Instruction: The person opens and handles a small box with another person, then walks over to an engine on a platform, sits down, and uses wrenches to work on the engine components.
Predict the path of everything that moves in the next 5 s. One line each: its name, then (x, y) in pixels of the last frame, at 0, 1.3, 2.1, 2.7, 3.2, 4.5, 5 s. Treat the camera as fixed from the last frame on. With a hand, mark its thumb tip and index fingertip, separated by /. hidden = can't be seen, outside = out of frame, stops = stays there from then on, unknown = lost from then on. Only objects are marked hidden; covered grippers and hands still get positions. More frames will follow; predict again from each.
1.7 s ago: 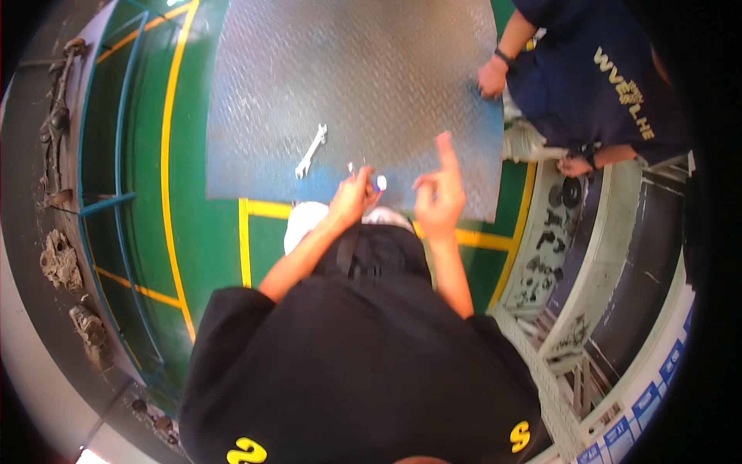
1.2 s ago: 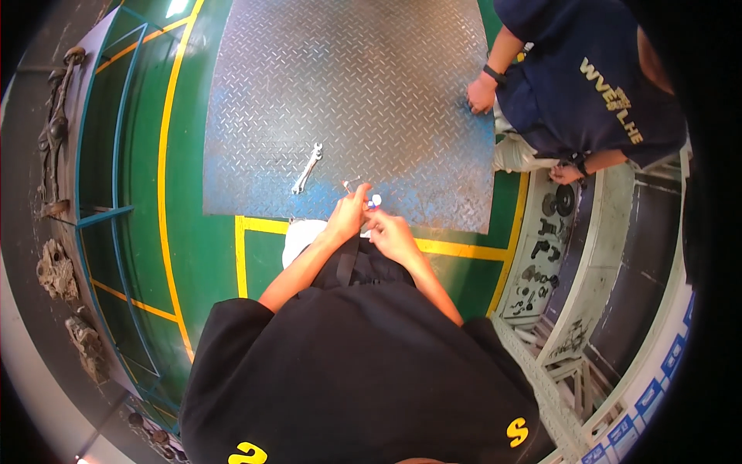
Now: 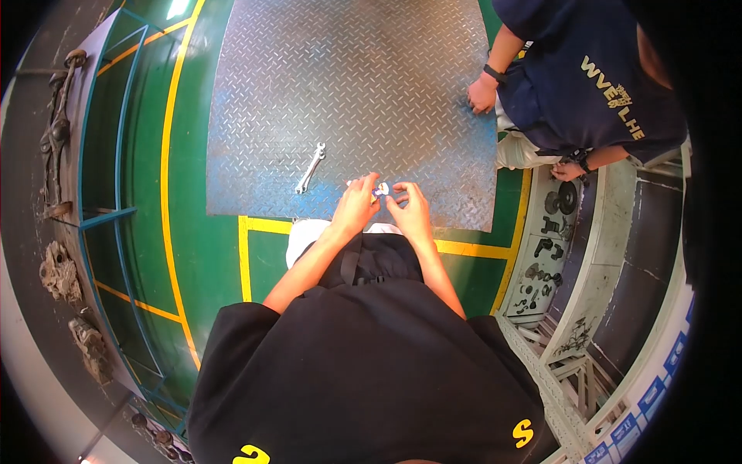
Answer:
small red and blue box: (379, 190) (400, 189) (388, 191) (399, 178) (390, 183) (361, 194) (337, 186)
white cigarette: hidden hidden (399, 185) (411, 162) (427, 153) stops
left hand: (378, 200)/(376, 177) (389, 204)/(399, 184) (383, 199)/(385, 173) (402, 184)/(392, 153) (391, 191)/(388, 162) (368, 199)/(366, 187) (338, 185)/(337, 172)
right hand: (390, 198)/(396, 188) (399, 185)/(410, 184) (393, 196)/(396, 183) (413, 213)/(410, 206) (425, 260)/(423, 256) (395, 234)/(391, 230) (382, 240)/(380, 238)

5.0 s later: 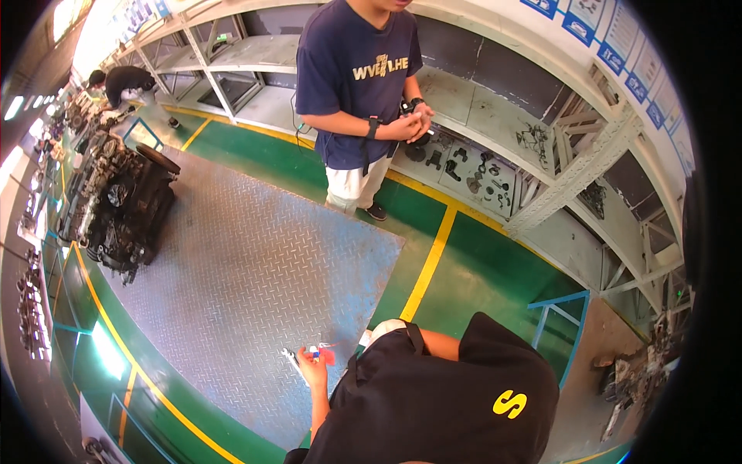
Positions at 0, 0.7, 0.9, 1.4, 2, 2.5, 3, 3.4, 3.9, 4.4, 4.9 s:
small red and blue box: (321, 355) (315, 371) (316, 375) (313, 375) (307, 377) (307, 371) (315, 372) (318, 367) (317, 370) (322, 369) (332, 364)
small green lighter: hidden (410, 280) (391, 261) (376, 241) hidden hidden hidden hidden hidden hidden hidden
left hand: (320, 354)/(310, 350) (311, 370)/(303, 366) (311, 374)/(304, 371) (311, 374)/(301, 369) (307, 377)/(301, 373) (313, 377)/(305, 373) (320, 376)/(308, 371) (323, 373)/(314, 367) (324, 372)/(312, 365) (329, 371)/(316, 363) (335, 366)/(323, 358)
right hand: (377, 339)/(378, 338) (407, 286)/(413, 290) (385, 265)/(387, 272) (369, 249)/(368, 250) (364, 253)/(363, 248) (320, 369)/(306, 363) (322, 367)/(309, 365) (323, 364)/(314, 360) (323, 365)/(318, 362) (324, 362)/(319, 358) (335, 355)/(333, 355)

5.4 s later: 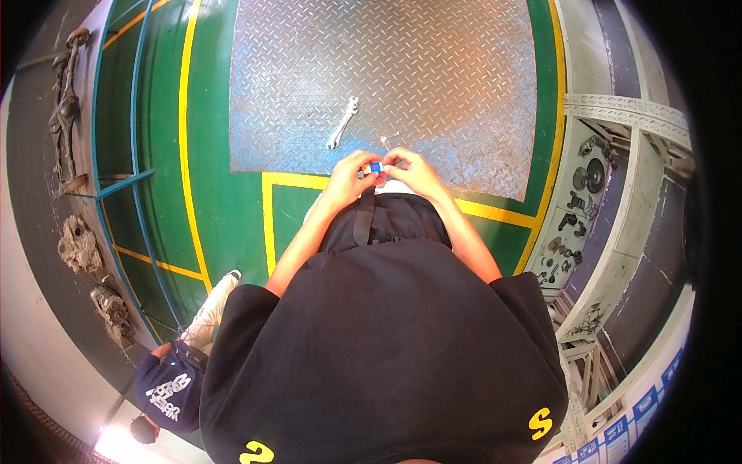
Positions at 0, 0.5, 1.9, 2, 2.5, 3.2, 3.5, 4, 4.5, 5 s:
small red and blue box: (374, 168) (378, 171) hidden hidden (448, 254) hidden hidden hidden hidden hidden
bunch of silver wrenches: (343, 123) (343, 123) (343, 123) (343, 123) (343, 123) (346, 117) (353, 118) (358, 118) (442, 207) (503, 288)
left hand: (376, 175)/(379, 160) (379, 176)/(381, 164) (377, 173)/(385, 163) (372, 191)/(382, 182) (368, 201)/(355, 208) (346, 144)/(335, 140) (350, 138)/(345, 136) (351, 131)/(340, 131) (398, 186)/(379, 182) (489, 231)/(476, 242)
right hand: (386, 170)/(384, 164) (385, 166)/(375, 166) (458, 269)/(450, 248) (464, 277)/(453, 253) (449, 264)/(447, 251) (414, 236)/(419, 212) (431, 272)/(442, 262) (370, 198)/(378, 190) (431, 164)/(414, 175) (480, 248)/(492, 237)

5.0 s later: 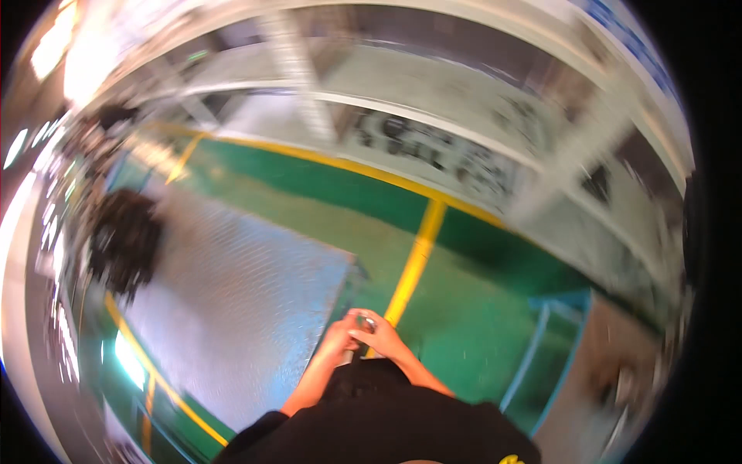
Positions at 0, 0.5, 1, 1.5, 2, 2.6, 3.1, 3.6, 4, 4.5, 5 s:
bunch of silver wrenches: (362, 329) (340, 345) (312, 362) (303, 363) (301, 362) (294, 363) (307, 371) (341, 348) hidden hidden hidden
left hand: (352, 313)/(360, 326) (329, 327)/(337, 333) (306, 343)/(313, 345) (297, 347)/(303, 348) (295, 349)/(299, 352) (293, 350)/(297, 350) (297, 353)/(303, 353) (307, 384)/(311, 387) (346, 431)/(343, 433) (358, 425)/(356, 426) (413, 385)/(410, 388)
right hand: (353, 329)/(355, 312) (339, 354)/(330, 339) (313, 364)/(314, 358) (301, 369)/(304, 364) (297, 370)/(297, 365) (291, 365)/(288, 362) (305, 376)/(305, 373) (346, 350)/(353, 346) (351, 347)/(354, 337) (312, 356)/(306, 350) (309, 349)/(302, 346)

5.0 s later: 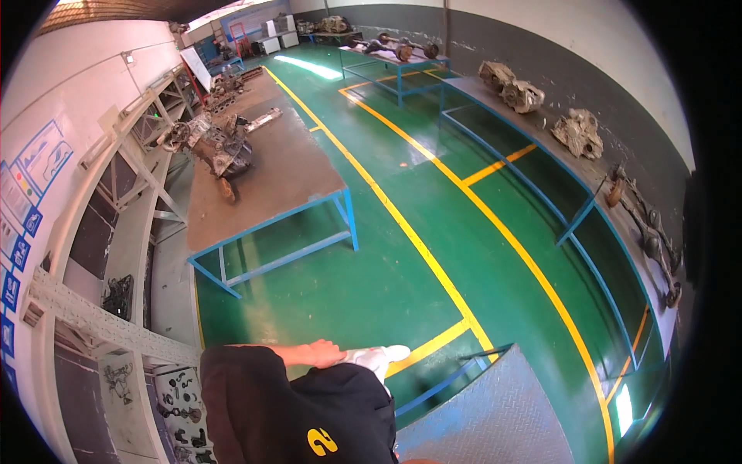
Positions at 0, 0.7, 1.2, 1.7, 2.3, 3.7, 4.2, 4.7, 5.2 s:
bunch of silver wrenches: hidden (337, 447) (347, 440) outside outside outside outside hidden hidden
left hand: (333, 362)/(341, 358) (409, 359)/(415, 368) (434, 364)/(437, 377) (455, 326)/(450, 328) (513, 382)/(512, 380) unknown
right hand: (405, 438)/(410, 442) (340, 437)/(343, 443) (358, 425)/(362, 434) (348, 410)/(346, 408) outside outside outside unknown

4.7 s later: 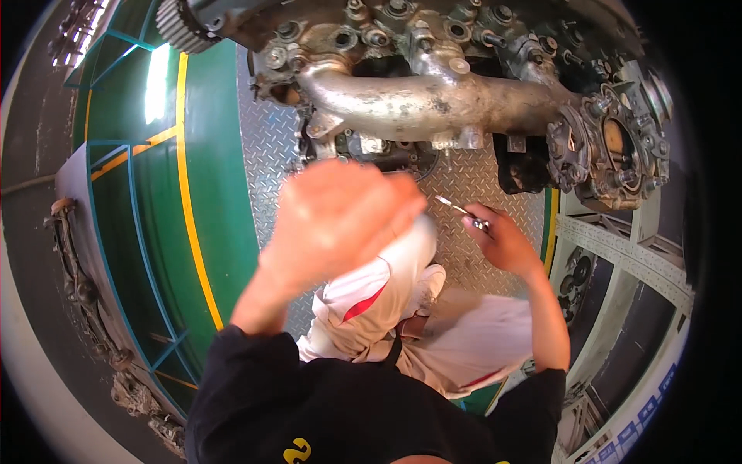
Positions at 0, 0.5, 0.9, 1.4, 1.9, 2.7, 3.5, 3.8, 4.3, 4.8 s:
bunch of silver wrenches: (466, 213) (391, 224) (390, 221) (393, 238) (408, 208) (420, 215) (402, 234) (400, 255) (362, 232) (367, 234)
left hand: (409, 193)/(401, 185) (328, 207)/(314, 215) (348, 224)/(339, 229) (376, 230)/(358, 245) (327, 220)/(311, 230) (337, 220)/(324, 223) (365, 252)/(343, 245) (392, 267)/(387, 277) (369, 271)/(367, 281) (374, 264)/(376, 275)
right hand: (476, 230)/(469, 218) (381, 197)/(366, 203) (384, 191)/(370, 193) (385, 227)/(381, 208) (406, 221)/(414, 212) (413, 210)/(423, 202) (409, 213)/(400, 216) (406, 223)/(383, 215) (366, 259)/(350, 254) (372, 293)/(365, 260)

